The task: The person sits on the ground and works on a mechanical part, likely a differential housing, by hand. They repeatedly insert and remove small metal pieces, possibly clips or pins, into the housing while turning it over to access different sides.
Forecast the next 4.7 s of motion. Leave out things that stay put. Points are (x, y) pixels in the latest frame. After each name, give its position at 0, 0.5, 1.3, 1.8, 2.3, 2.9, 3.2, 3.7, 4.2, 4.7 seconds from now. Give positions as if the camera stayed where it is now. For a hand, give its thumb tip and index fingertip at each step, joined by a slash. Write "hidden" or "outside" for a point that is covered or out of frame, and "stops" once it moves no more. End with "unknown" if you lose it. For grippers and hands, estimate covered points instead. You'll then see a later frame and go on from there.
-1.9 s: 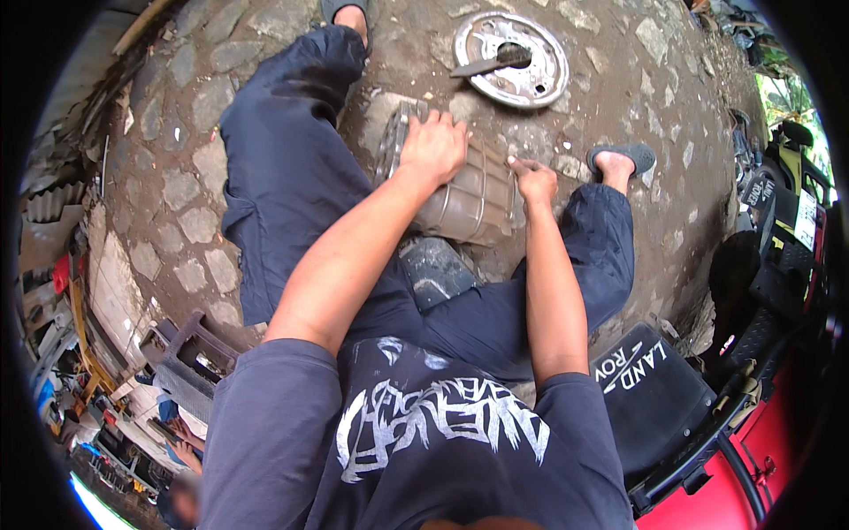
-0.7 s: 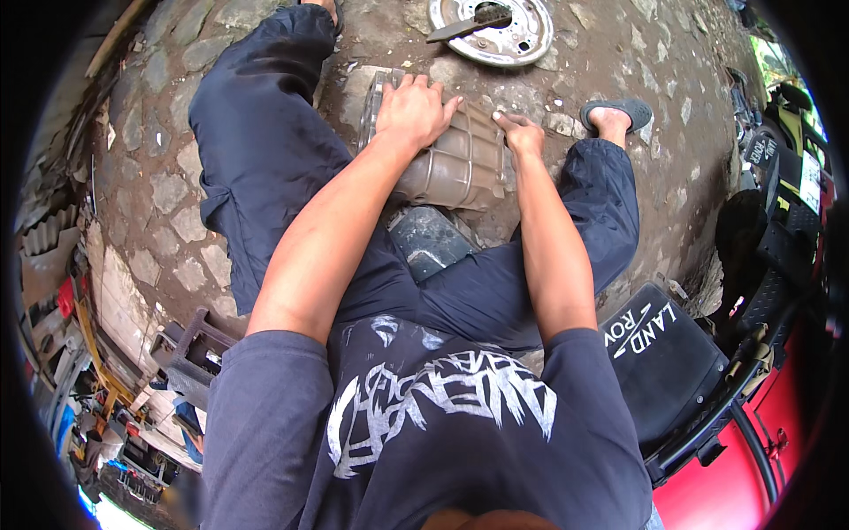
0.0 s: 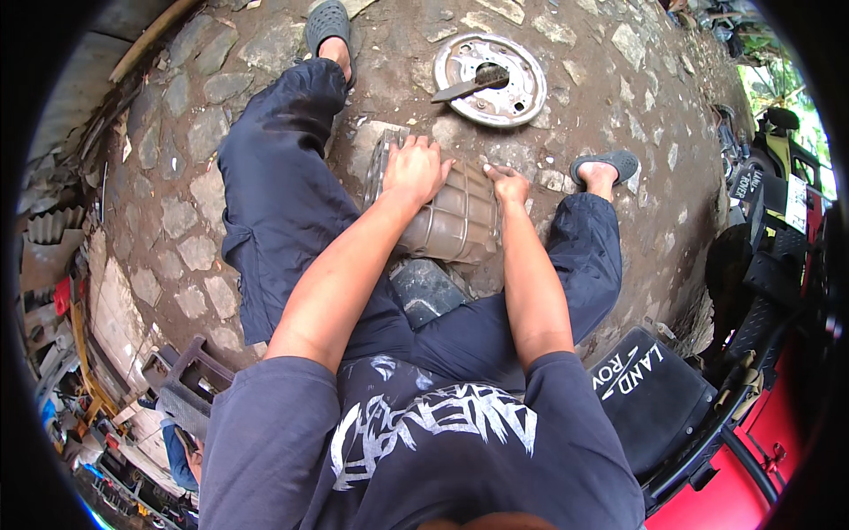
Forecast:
folded brown sandpaper piece: (492, 171) (496, 165) (492, 167) (495, 168) (490, 164) (494, 166) (501, 172) (496, 171) (534, 184) (508, 190)
left hand: (450, 164)/(433, 152) (449, 156)/(432, 149) (442, 148)/(426, 146) (455, 152)/(431, 149) (452, 149)/(427, 147) stops
right hand: (484, 169)/(493, 171) (489, 162)/(497, 165) (481, 163)/(485, 166) (485, 161)/(490, 164) (480, 162)/(492, 161) (483, 163)/(495, 166) (493, 167)/(501, 170) (488, 162)/(496, 168) (519, 179)/(523, 175) (496, 191)/(506, 188)

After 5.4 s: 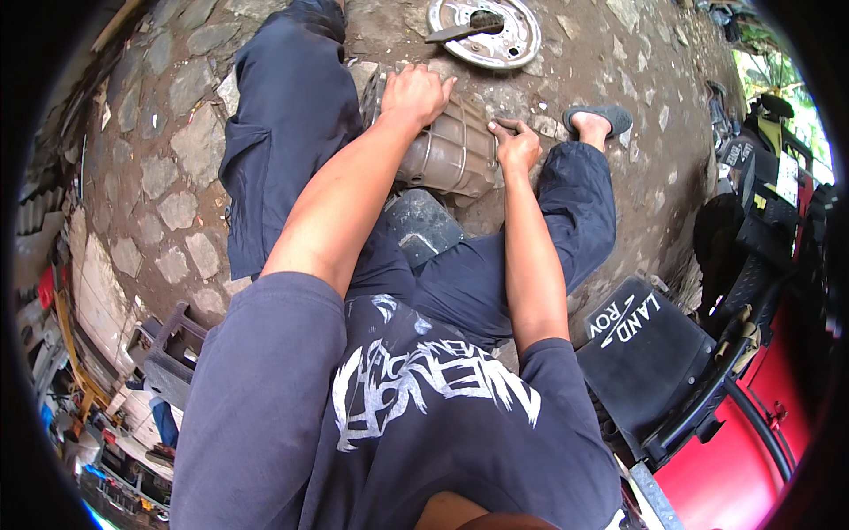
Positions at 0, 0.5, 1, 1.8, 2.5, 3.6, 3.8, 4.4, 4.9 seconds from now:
folded brown sandpaper piece: (503, 126) (508, 133) (500, 121) (494, 123) (492, 121) (496, 127) (498, 128) (540, 106) (511, 119)
left hand: (454, 85)/(429, 85) (454, 84)/(432, 87) (455, 84)/(433, 87) (452, 86)/(430, 94) (440, 88)/(426, 97) (452, 80)/(426, 96) (456, 79)/(428, 97) (497, 79)/(478, 76) (505, 121)/(507, 107)
right hand: (490, 125)/(500, 122) (493, 133)/(502, 131) (487, 120)/(494, 120) (483, 117)/(487, 120) (480, 117)/(486, 118) (485, 120)/(486, 121) (487, 119)/(488, 122) (543, 109)/(547, 96) (512, 131)/(522, 115)

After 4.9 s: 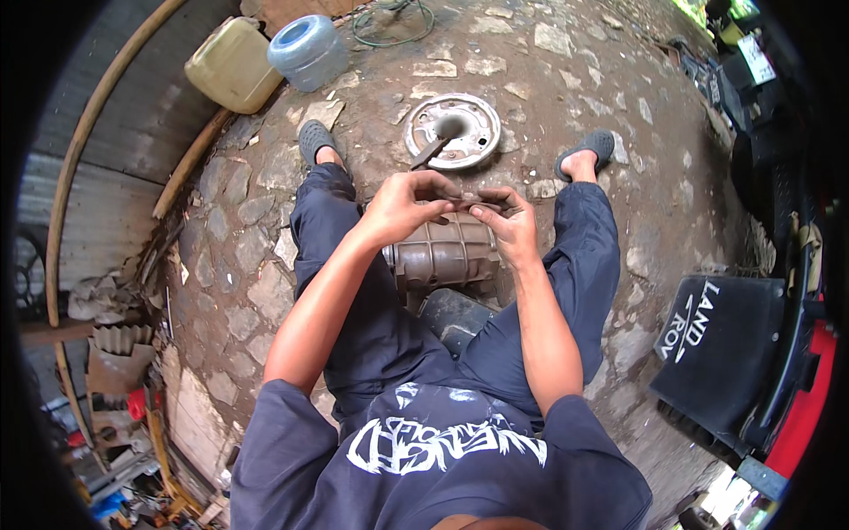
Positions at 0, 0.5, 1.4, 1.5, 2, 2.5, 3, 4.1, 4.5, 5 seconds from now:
folded brown sandpaper piece: (464, 201) (471, 200) (473, 200) (473, 200) (471, 206) (472, 202) (478, 202) (474, 210) (475, 208) (501, 223)
left hand: (454, 205)/(455, 194) (452, 200)/(451, 185) (457, 206)/(455, 185) (458, 207)/(455, 186) (461, 208)/(459, 193) (464, 207)/(461, 193) (471, 207)/(469, 195) (469, 217)/(476, 195) (461, 222)/(474, 198) (439, 213)/(421, 203)
right hand: (473, 210)/(477, 193) (467, 208)/(466, 194) (474, 209)/(477, 192) (473, 208)/(479, 189) (474, 216)/(478, 201) (478, 210)/(477, 197) (481, 203)/(483, 196) (482, 217)/(482, 212) (478, 226)/(486, 217) (495, 228)/(502, 219)

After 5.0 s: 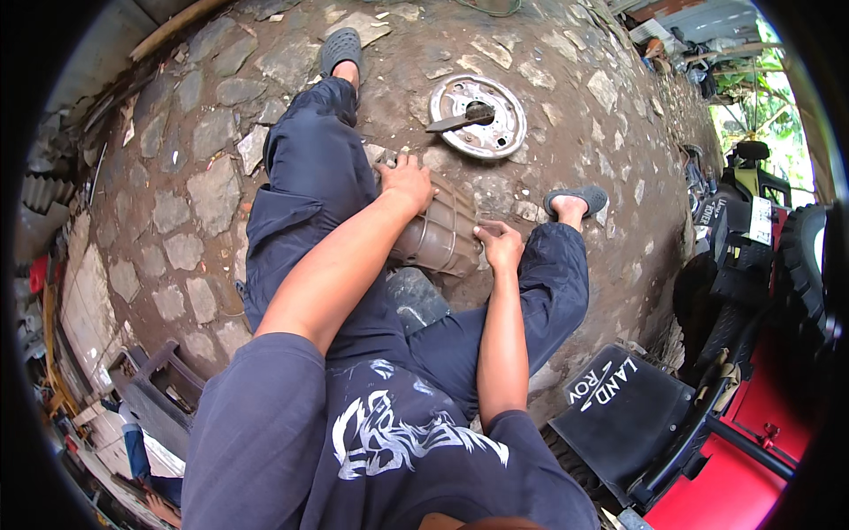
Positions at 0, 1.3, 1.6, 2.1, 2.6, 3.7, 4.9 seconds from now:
folded brown sandpaper piece: (486, 227) (487, 232) (488, 235) (487, 228) (491, 228) (491, 235) (507, 240)
right hand: (478, 229)/(487, 223) (479, 234)/(489, 228) (479, 238)/(488, 233) (479, 229)/(489, 225) (482, 232)/(491, 229) (481, 238)/(489, 234) (516, 230)/(517, 223)

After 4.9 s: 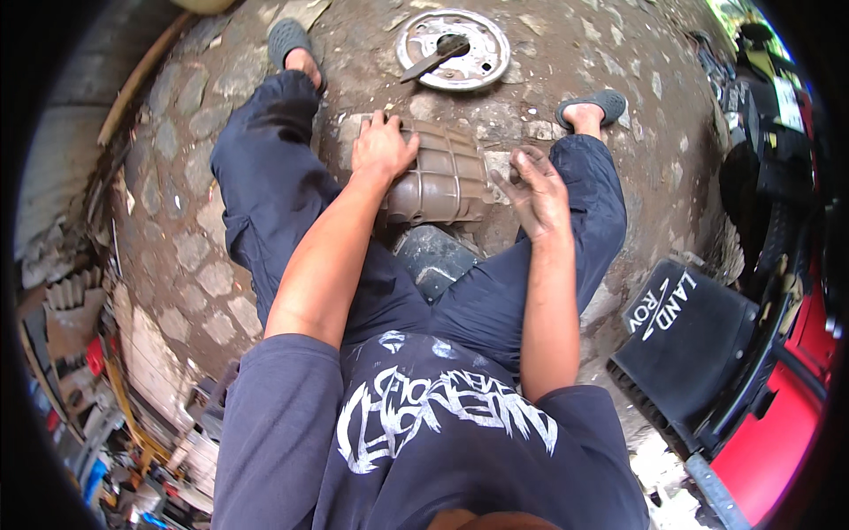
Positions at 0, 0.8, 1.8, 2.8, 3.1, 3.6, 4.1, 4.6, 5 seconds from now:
folded brown sandpaper piece: (515, 170) (477, 164) (468, 152) (480, 158) (488, 156) (464, 145) (467, 153) (479, 153) (487, 155)
left hand: (416, 137)/(395, 123) (471, 163)/(466, 146) (468, 152)/(467, 146) (470, 168)/(477, 149) (481, 174)/(493, 139) (467, 157)/(461, 132) (469, 153)/(458, 141) (468, 145)/(470, 141) (470, 153)/(466, 135)
right hand: (520, 157)/(521, 148) (495, 170)/(474, 156) (473, 159)/(470, 150) (484, 157)/(486, 157) (501, 158)/(492, 145) (477, 157)/(471, 142) (470, 169)/(471, 151) (490, 161)/(497, 161) (487, 162)/(501, 154)

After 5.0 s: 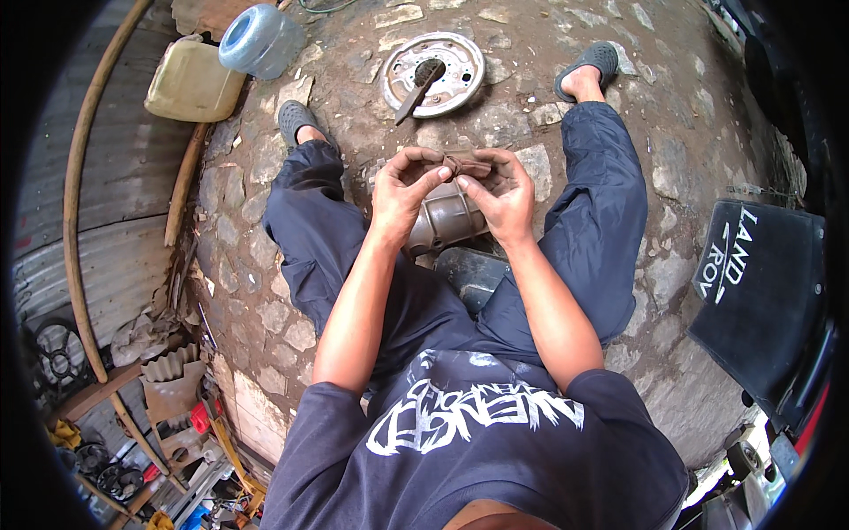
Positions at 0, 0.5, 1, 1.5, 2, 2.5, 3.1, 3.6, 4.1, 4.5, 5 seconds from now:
folded brown sandpaper piece: (463, 167) (461, 172) (456, 171) (468, 168) (475, 168) (487, 168) (477, 168) (482, 169) (484, 169) (484, 170) (480, 163)
left hand: (446, 173)/(440, 156) (453, 177)/(446, 161) (449, 171)/(444, 164) (457, 175)/(458, 155) (463, 177)/(464, 154) (468, 176)/(466, 159) (424, 163)/(415, 166) (423, 162)/(417, 167) (421, 166)/(417, 170) (419, 169)/(416, 168) (419, 175)/(416, 167)
right hand: (465, 174)/(475, 161) (461, 174)/(465, 167) (461, 180)/(461, 165) (466, 180)/(471, 155) (481, 177)/(484, 158) (485, 176)/(486, 158) (475, 179)/(473, 167) (479, 180)/(478, 169) (483, 182)/(480, 170) (481, 182)/(483, 170) (473, 175)/(479, 163)

